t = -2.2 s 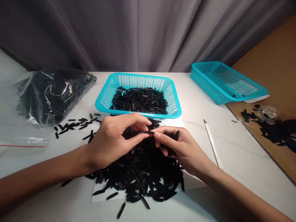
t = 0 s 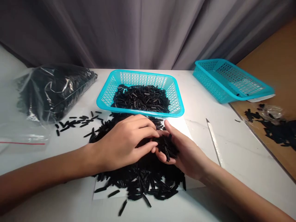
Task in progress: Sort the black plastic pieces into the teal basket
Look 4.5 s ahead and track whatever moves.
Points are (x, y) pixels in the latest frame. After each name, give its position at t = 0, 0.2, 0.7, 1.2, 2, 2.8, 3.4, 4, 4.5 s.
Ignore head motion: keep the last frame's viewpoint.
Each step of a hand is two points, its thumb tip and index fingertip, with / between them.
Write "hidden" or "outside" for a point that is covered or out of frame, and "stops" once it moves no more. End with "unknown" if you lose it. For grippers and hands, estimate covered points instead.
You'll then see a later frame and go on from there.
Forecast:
handful of black plastic pieces: (166, 147) (164, 149) (169, 146) (172, 145) (172, 145) (170, 147) (171, 141) (172, 144) (171, 143)
left hand: (155, 143)/(160, 140) (152, 138)/(154, 141) (149, 133)/(153, 134) (150, 132)/(152, 131) (151, 136)/(152, 135) (151, 136)/(155, 134) (147, 134)/(149, 132) (154, 137)/(152, 135) (151, 130)/(153, 123)
right hand: (161, 120)/(154, 144) (155, 127)/(153, 152) (155, 134)/(149, 136) (156, 132)/(155, 140) (158, 130)/(151, 139) (157, 129)/(158, 146) (155, 132)/(148, 139) (158, 130)/(159, 147) (160, 123)/(153, 138)

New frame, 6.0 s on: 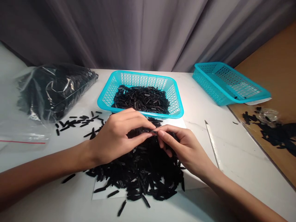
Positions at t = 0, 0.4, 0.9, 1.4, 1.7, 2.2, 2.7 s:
handful of black plastic pieces: (172, 141) (171, 144) (169, 142) (165, 147) (174, 139) stops
small black plastic piece: (154, 132) (155, 131) (139, 80) hidden hidden hidden hidden
left hand: (151, 133)/(154, 129) (155, 135)/(152, 131) (141, 104)/(132, 65) (152, 139)/(155, 139) (145, 130)/(146, 131) (149, 133)/(151, 132) (152, 134)/(151, 133)
right hand: (156, 130)/(152, 137) (158, 129)/(158, 143) (153, 133)/(147, 140) (146, 151)/(144, 145) (155, 135)/(152, 135) (158, 132)/(155, 138) (159, 132)/(155, 138)

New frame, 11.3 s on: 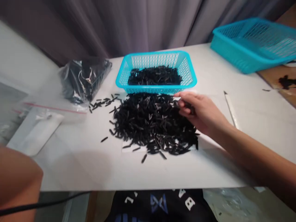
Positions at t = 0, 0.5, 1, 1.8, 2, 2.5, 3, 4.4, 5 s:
handful of black plastic pieces: (190, 109) (183, 112) (180, 114) (189, 110) (191, 108) (197, 107) (197, 107) (191, 109) (201, 101)
small black plastic piece: hidden hidden hidden (173, 96) (175, 96) (177, 94) (178, 93) hidden hidden
right hand: (178, 95)/(175, 97) (174, 98)/(175, 95) (174, 99)/(169, 99) (174, 96)/(173, 103) (177, 94)/(174, 102) (180, 93)/(180, 101) (182, 90)/(184, 106) (180, 91)/(172, 101) (178, 96)/(181, 102)

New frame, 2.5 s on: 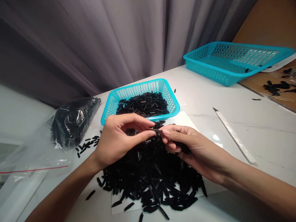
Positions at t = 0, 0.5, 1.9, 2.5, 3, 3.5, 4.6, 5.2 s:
handful of black plastic pieces: (182, 147) (182, 146) (178, 146) (183, 139) (183, 137) (184, 136) (173, 153) (180, 139)
left hand: (156, 132)/(153, 125) (155, 130)/(154, 130) (150, 119)/(148, 116) (158, 133)/(158, 129) (155, 131)/(153, 132) (158, 133)/(155, 132) (161, 154)/(172, 148) (156, 135)/(158, 122)
right hand: (160, 132)/(164, 139) (160, 129)/(169, 143) (161, 127)/(157, 136) (159, 135)/(163, 141) (160, 135)/(159, 134) (161, 135)/(161, 132) (163, 126)/(155, 152) (159, 134)/(158, 135)

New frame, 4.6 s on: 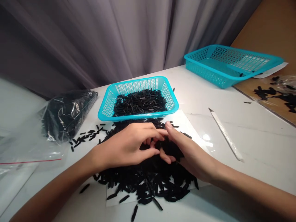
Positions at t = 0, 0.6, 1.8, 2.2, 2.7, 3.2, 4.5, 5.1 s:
handful of black plastic pieces: (171, 148) (179, 135) (182, 133) (184, 136) (174, 149) (178, 134) (179, 133) (180, 133)
left hand: (159, 149)/(170, 143) (155, 131)/(159, 118) (155, 125)/(156, 123) (141, 107)/(135, 92) (163, 146)/(166, 145) (155, 127)/(157, 126) (152, 126)/(154, 130) (154, 126)/(155, 127)
right hand: (163, 121)/(153, 146) (158, 129)/(157, 131) (161, 128)/(166, 138) (170, 114)/(157, 123) (162, 123)/(163, 151) (160, 127)/(160, 133) (159, 129)/(156, 129) (160, 129)/(159, 132)

